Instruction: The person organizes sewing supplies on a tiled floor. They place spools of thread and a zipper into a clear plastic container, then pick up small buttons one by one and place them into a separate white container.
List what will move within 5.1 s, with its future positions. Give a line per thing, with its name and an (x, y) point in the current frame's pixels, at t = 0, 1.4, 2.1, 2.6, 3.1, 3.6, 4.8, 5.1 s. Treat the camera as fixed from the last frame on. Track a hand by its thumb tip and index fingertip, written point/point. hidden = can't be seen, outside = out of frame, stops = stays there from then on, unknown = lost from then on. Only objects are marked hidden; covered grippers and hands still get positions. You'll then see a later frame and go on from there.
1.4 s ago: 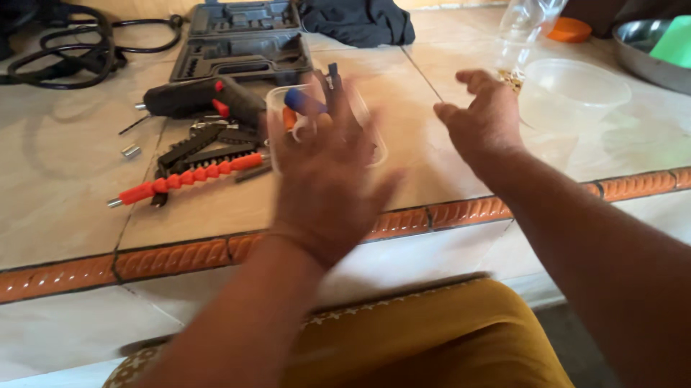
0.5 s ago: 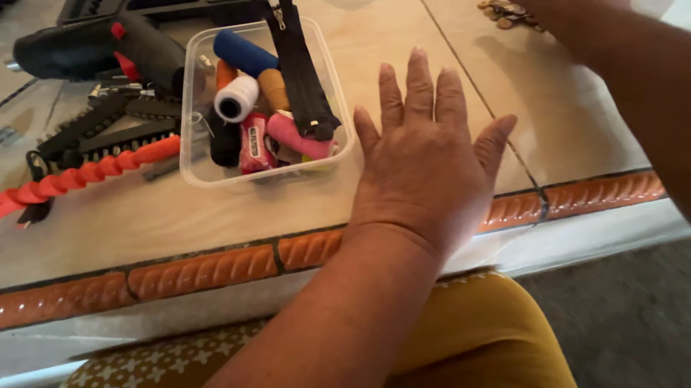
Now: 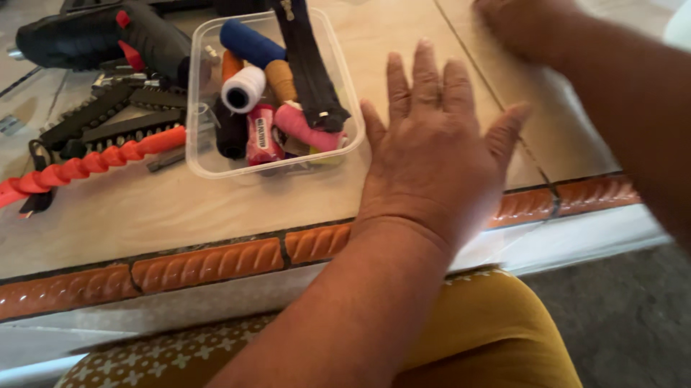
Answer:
round translucent white plastic container: outside outside outside (555, 71) stops
pile of small buttons: hidden (451, 123) (462, 161) stops
small white looped cord bundle: hidden hidden hidden hidden hidden outside (546, 68) (546, 68)
left hand: (525, 106)/(445, 54) (491, 139)/(408, 74) (458, 139)/(405, 85) (433, 157)/(385, 102) (427, 152)/(407, 100) (422, 154)/(396, 97) (412, 156)/(382, 93) (411, 157)/(383, 90)
right hand: (477, 9)/(484, 12) (407, 50)/(405, 48) (628, 81)/(666, 27) (546, 84)/(560, 54) (429, 121)/(453, 118) outside (407, 119)/(404, 100) (416, 133)/(407, 113)

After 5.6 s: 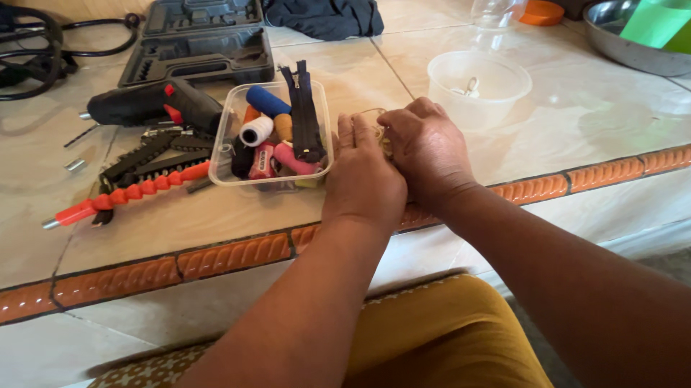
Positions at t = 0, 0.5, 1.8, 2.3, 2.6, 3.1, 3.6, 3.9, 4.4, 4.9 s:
round translucent white plastic container: (477, 89) (477, 89) (477, 89) (477, 89) (477, 89) (477, 89) (477, 89) (477, 89) (489, 81) (462, 92)
left hand: (379, 157)/(354, 115) (381, 161)/(352, 112) (360, 160)/(339, 111) (359, 159)/(339, 113) (361, 158)/(340, 114) (366, 150)/(342, 113) (365, 152)/(343, 113) (368, 155)/(341, 113) (364, 160)/(344, 116) (367, 160)/(348, 117)
right hand: (392, 136)/(383, 122) (388, 113)/(386, 101) (453, 115)/(426, 98) (476, 63)/(503, 64) (496, 26)/(503, 34) (386, 156)/(399, 115) (368, 137)/(396, 97) (393, 129)/(400, 101) (465, 102)/(466, 77) (423, 139)/(428, 128)

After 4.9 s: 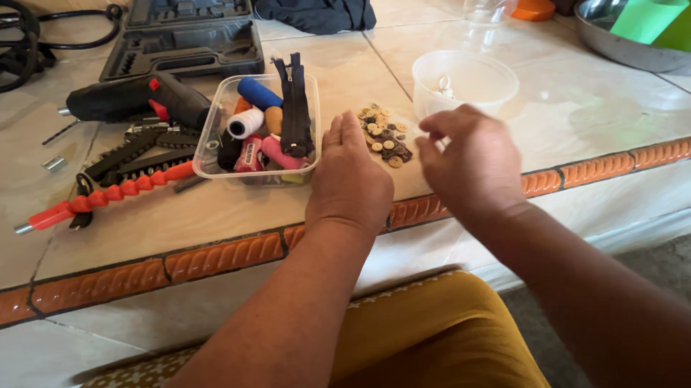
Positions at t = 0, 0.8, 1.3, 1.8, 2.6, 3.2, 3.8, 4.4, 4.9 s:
razor blade: hidden (393, 131) (378, 88) (279, 111) stops
left hand: (363, 158)/(343, 113) (371, 155)/(344, 115) (367, 164)/(349, 120) (375, 152)/(347, 123) (375, 162)/(357, 129) stops
right hand: (420, 137)/(426, 126) (402, 141)/(412, 145) (387, 98)/(397, 102) (396, 139)/(395, 127) (389, 159)/(396, 146) (387, 149)/(393, 146) (479, 39)/(489, 42) (406, 161)/(412, 154) (413, 151)/(417, 154)

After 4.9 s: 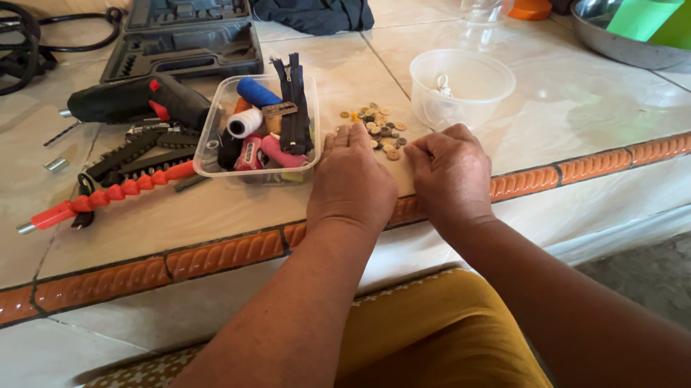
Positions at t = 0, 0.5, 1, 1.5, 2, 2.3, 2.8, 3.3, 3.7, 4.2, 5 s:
right hand: (411, 148)/(415, 151) (415, 147)/(423, 155) (491, 27)/(496, 41) (407, 147)/(418, 141) (410, 150)/(420, 151) (406, 150)/(420, 150) (422, 137)/(428, 149) (465, 50)/(466, 67) (432, 103)/(428, 102) (404, 153)/(410, 148) (411, 141)/(418, 147)

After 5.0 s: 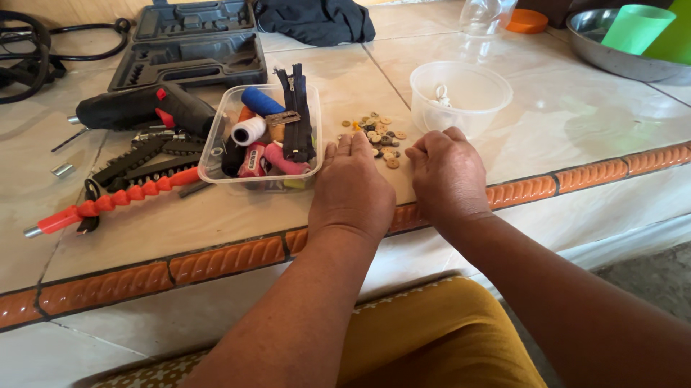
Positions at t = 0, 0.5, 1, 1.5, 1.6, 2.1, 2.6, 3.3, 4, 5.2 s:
left hand: (366, 170)/(354, 132) (365, 170)/(354, 134) (378, 164)/(354, 133) (378, 164)/(357, 133) (379, 163)/(356, 135) (381, 163)/(357, 133) (367, 172)/(356, 137) (375, 163)/(359, 135) (375, 162)/(355, 133) (337, 145)/(323, 144)
right hand: (412, 149)/(419, 155) (442, 76)/(447, 87) (388, 161)/(403, 159) (395, 161)/(407, 164) (396, 162)/(407, 165) (398, 162)/(408, 163) (438, 84)/(447, 84) (385, 160)/(393, 155) (397, 150)/(406, 158) (400, 150)/(410, 159)

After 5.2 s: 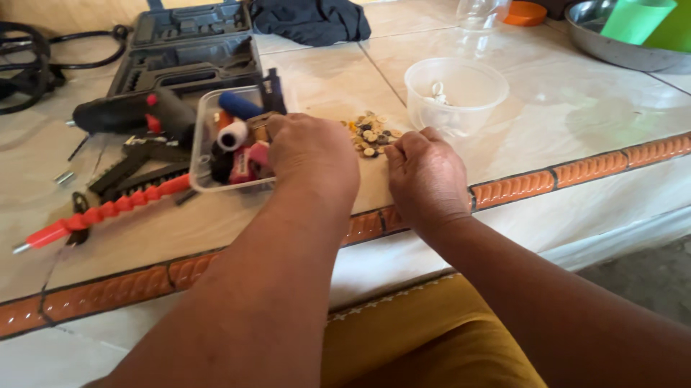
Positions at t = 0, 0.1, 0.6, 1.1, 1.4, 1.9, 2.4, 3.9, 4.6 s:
left hand: (326, 145)/(313, 144) (329, 141)/(317, 142) (366, 154)/(369, 139) (382, 163)/(371, 140) (382, 166)/(378, 154) (383, 167)/(372, 143) (366, 168)/(366, 162) (347, 167)/(353, 144) (369, 161)/(361, 156)
right hand: (389, 147)/(400, 156) (389, 146)/(400, 154) (427, 83)/(424, 90) (409, 118)/(411, 117) (390, 155)/(399, 152) (384, 156)/(394, 153) (386, 159)/(395, 159) (437, 56)/(444, 50) (394, 148)/(384, 134)

